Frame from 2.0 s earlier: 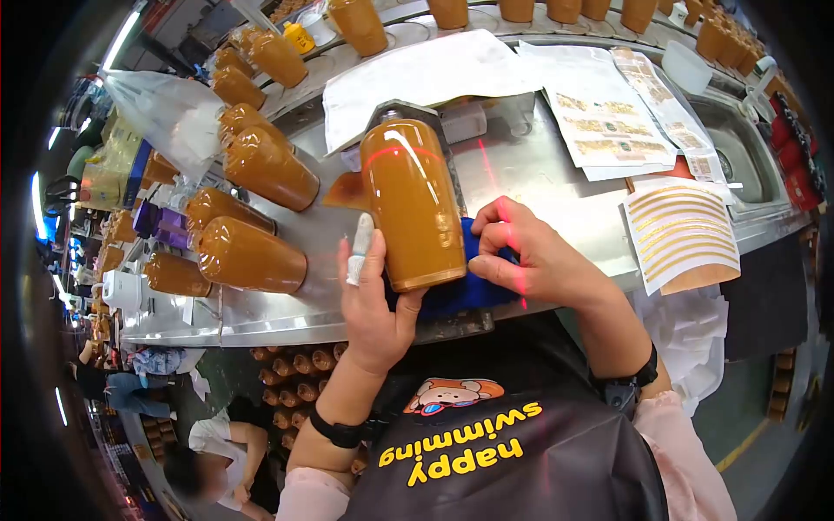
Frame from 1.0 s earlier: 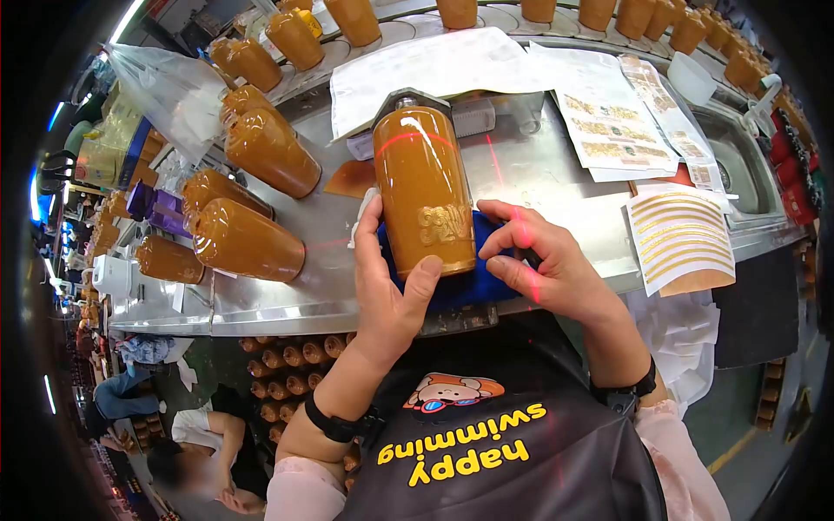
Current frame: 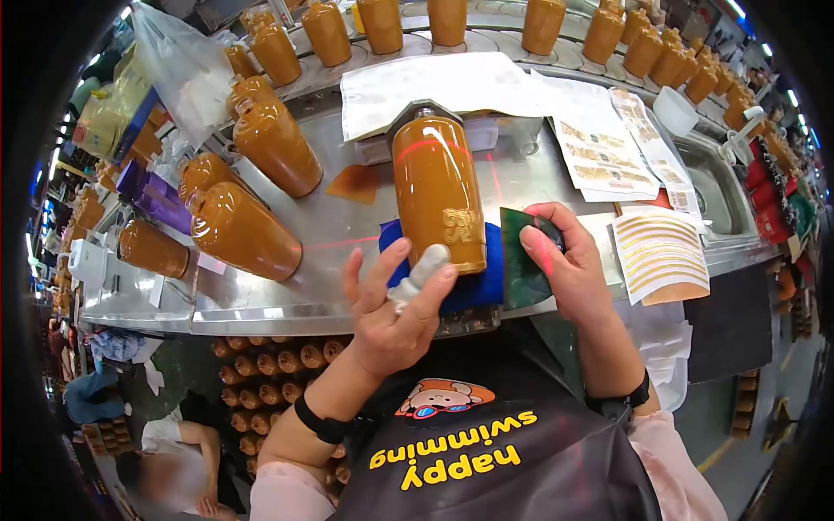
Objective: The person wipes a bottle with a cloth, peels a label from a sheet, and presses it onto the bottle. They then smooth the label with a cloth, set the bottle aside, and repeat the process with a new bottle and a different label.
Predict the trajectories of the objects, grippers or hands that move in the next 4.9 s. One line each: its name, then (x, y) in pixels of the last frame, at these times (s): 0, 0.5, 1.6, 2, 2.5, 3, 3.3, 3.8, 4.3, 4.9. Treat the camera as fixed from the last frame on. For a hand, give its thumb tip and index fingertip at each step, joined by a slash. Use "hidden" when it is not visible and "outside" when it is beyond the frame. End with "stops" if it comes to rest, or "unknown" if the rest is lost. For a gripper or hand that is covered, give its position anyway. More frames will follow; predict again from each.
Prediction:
brown glazed bottle: (438, 193) (434, 188) (442, 194) (445, 197) (412, 216) (426, 210) (439, 198) (435, 189) stops
green squeegee card: (526, 258) (479, 265) (490, 264) hidden hidden hidden hidden hidden hidden hidden
gold lettering decal: hidden hidden hidden hidden hidden (621, 106) (578, 98) (440, 173) (439, 178) (436, 179)
left hand: (431, 296)/(448, 272) (449, 274)/(432, 215) (451, 277)/(415, 210) (443, 280)/(395, 222) (411, 294)/(358, 237) (434, 295)/(381, 235) (463, 278)/(396, 203) (428, 244)/(381, 174) (426, 160)/(399, 141) (425, 168)/(394, 136)
right hand: (524, 233)/(523, 225) (472, 242)/(479, 232) (482, 250)/(487, 238) (644, 194)/(627, 166) (677, 166)/(678, 171) (618, 122)/(623, 121) (583, 92)/(590, 91) (444, 154)/(457, 144) (447, 155)/(464, 148) (443, 170)/(466, 152)

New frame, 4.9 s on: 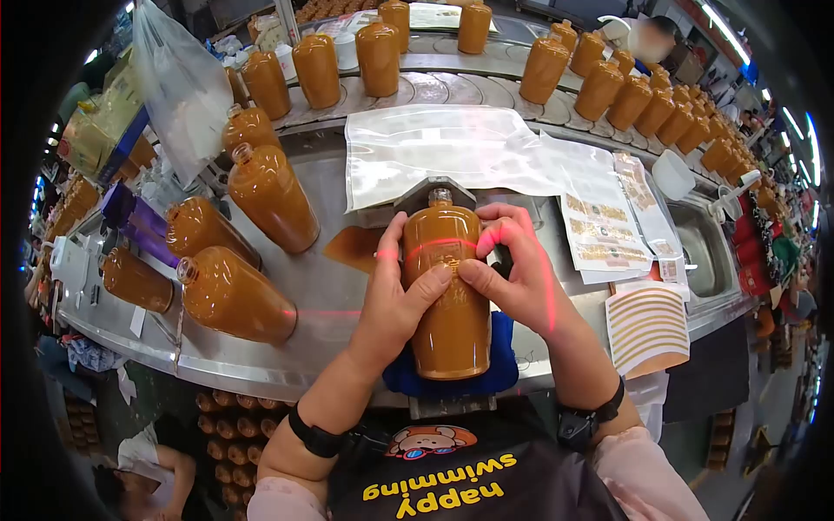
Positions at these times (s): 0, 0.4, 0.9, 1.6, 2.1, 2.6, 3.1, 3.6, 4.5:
brown glazed bottle: (447, 289) (447, 291) (448, 289) (447, 289) (446, 289) (443, 290) (445, 288) (449, 291) (466, 295)
green squeegee card: hidden hidden hidden hidden (442, 246) (479, 175) (467, 333) (494, 305) (574, 329)
left hand: (442, 269)/(407, 216) (433, 248)/(412, 216) (433, 256)/(412, 218) (436, 266)/(411, 218) (397, 252)/(401, 219) (403, 312)/(387, 241) (450, 370)/(415, 302) (441, 270)/(432, 200) (451, 201)/(463, 216)
right hand: (460, 272)/(484, 251) (458, 260)/(482, 249) (461, 257)/(484, 247) (464, 257)/(480, 245) (472, 250)/(473, 242) (465, 187)/(476, 175) (491, 354)/(475, 339) (491, 312)/(494, 292) (575, 314)/(579, 296)

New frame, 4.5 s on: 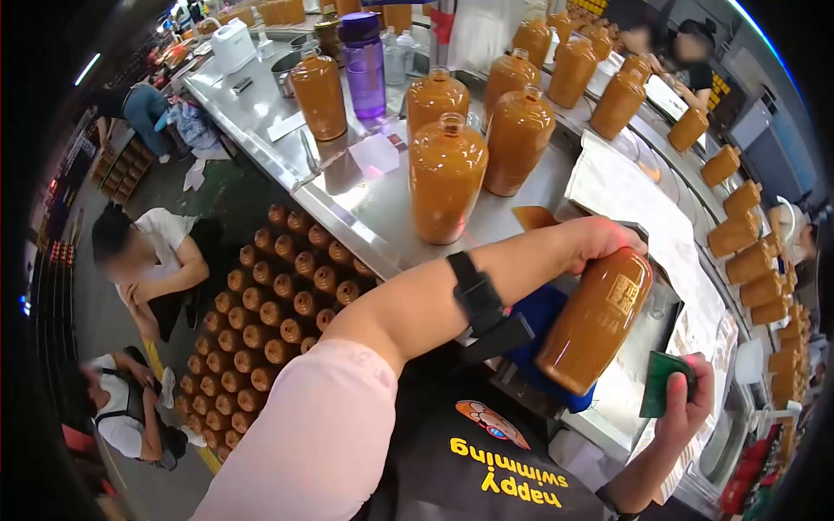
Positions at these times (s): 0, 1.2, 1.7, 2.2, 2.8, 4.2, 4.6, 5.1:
brown glazed bottle: (597, 319) (285, 82) (303, 64) (302, 57) stops
green squeegee card: (665, 386) (632, 319) (677, 213) (635, 165) (576, 115) (604, 158) (593, 160) (606, 185)
brown glazed bottle: (446, 180) (446, 180) (446, 180) (446, 180) (446, 180) (446, 180) (457, 155) (453, 117)
brown glazed bottle: (437, 104) (437, 104) (437, 104) (437, 104) (460, 106) (543, 122) (550, 122) (550, 122)
brown glazed bottle: (517, 141) (517, 141) (517, 141) (517, 141) (536, 145) (550, 177) (541, 177) (541, 205)
left hand: (646, 247)/(643, 263) (281, 50)/(277, 52) (300, 43)/(297, 47) (395, 58)/(400, 40) (479, 70)/(458, 66) (541, 84)/(562, 80) (476, 120)/(496, 114) (469, 73)/(460, 66)
right hand: (676, 373)/(680, 366) (650, 306)/(642, 288) (680, 194)/(673, 179) (542, 107)/(542, 83) (552, 112)/(563, 107) (578, 157)/(586, 146) (563, 156)/(576, 147) (571, 182)/(587, 171)

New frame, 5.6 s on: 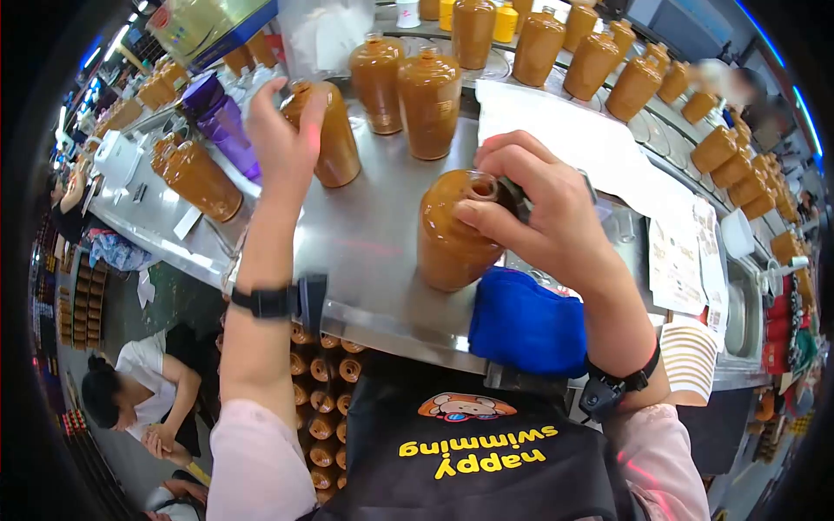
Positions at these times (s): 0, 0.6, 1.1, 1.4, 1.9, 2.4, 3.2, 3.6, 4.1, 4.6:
green squeegee card: (513, 195) hidden hidden hidden hidden (648, 248) (601, 278) hidden hidden hidden
brown glazed bottle: (326, 134) (312, 118) stops
brown glazed bottle: (460, 229) (375, 184) (362, 175) stops
brown glazed bottle: (473, 31) (473, 31) (564, 53) (588, 66) (661, 96) (596, 284) (562, 269) stops
white cover sheet: (573, 137) (573, 137) (573, 137) (573, 137) (573, 137) (573, 137) (573, 137) (573, 137) (559, 122) (556, 122)
left hand: (326, 97)/(284, 84) (395, 183)/(342, 136) (392, 203)/(328, 146) (471, 161)/(440, 134) (454, 129)/(441, 122) (606, 303)/(560, 210) (589, 268)/(549, 227) (490, 181)/(484, 184) (486, 171)/(489, 172) (494, 171)/(492, 168)
right hand: (466, 209)/(493, 180) (636, 126)/(629, 108) (569, 23)/(574, 15) (600, 39)/(610, 42) (693, 62)/(692, 65) (627, 183)/(611, 180) (606, 217)/(588, 198) (636, 217)/(631, 193) (537, 150)/(534, 149) (508, 172)/(507, 164)

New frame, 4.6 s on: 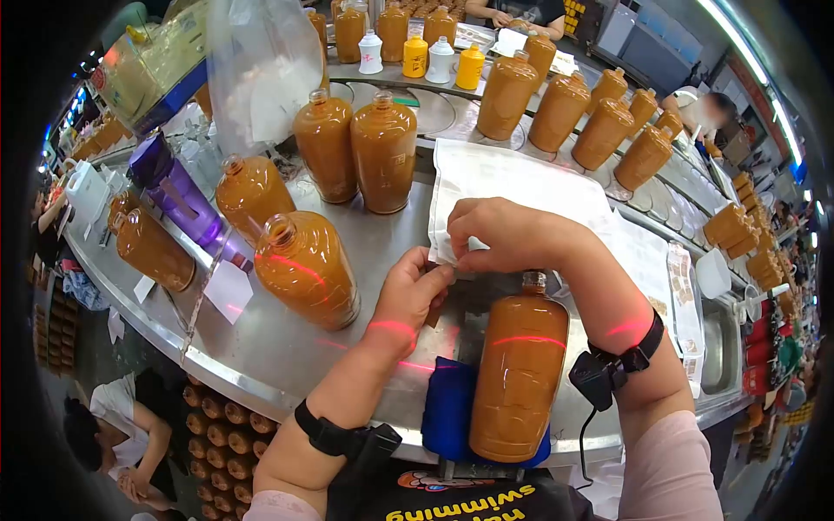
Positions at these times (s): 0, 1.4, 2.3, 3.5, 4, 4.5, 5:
green squeegee card: hidden (468, 244) (462, 245) (464, 245) (466, 243) (570, 218) (559, 239)
white cover sheet: (524, 195) (521, 194) (522, 191) (525, 189) (523, 189) (540, 213) (558, 214)
left hand: (450, 266)/(449, 260) (442, 263)/(446, 263) (440, 264)/(447, 265) (439, 264)/(446, 269) (440, 262)/(447, 269) (427, 263)/(427, 270) (525, 221)/(506, 216)
right hand: (467, 265)/(466, 254) (456, 262)/(458, 253) (454, 260)/(457, 255) (453, 260)/(459, 254) (457, 258)/(459, 255) (551, 185)/(546, 189) (528, 199)/(519, 203)

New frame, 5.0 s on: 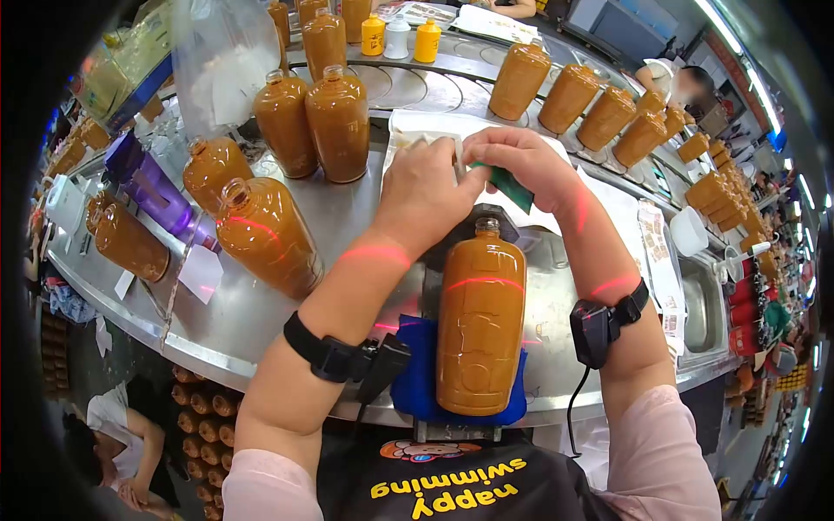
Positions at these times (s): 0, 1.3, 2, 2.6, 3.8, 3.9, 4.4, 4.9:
green squeegee card: (509, 186) hidden hidden hidden hidden hidden hidden (679, 209)
white cover sheet: (515, 169) (487, 169) (485, 174) (488, 175) (532, 189) (540, 190) (564, 115) (620, 173)
left hand: (472, 169)/(454, 168) (406, 190)/(397, 198) (397, 197)/(393, 214) (414, 203)/(403, 191) (418, 239)/(403, 203) (409, 244)/(397, 210) (409, 263)/(405, 232) (426, 327)/(414, 275)
right hand: (474, 150)/(467, 155) (423, 164)/(421, 161) (455, 151)/(452, 146) (472, 151)/(469, 147) (516, 164)/(491, 159) (523, 164)/(513, 157) (594, 72)/(594, 65) (681, 168)/(678, 151)

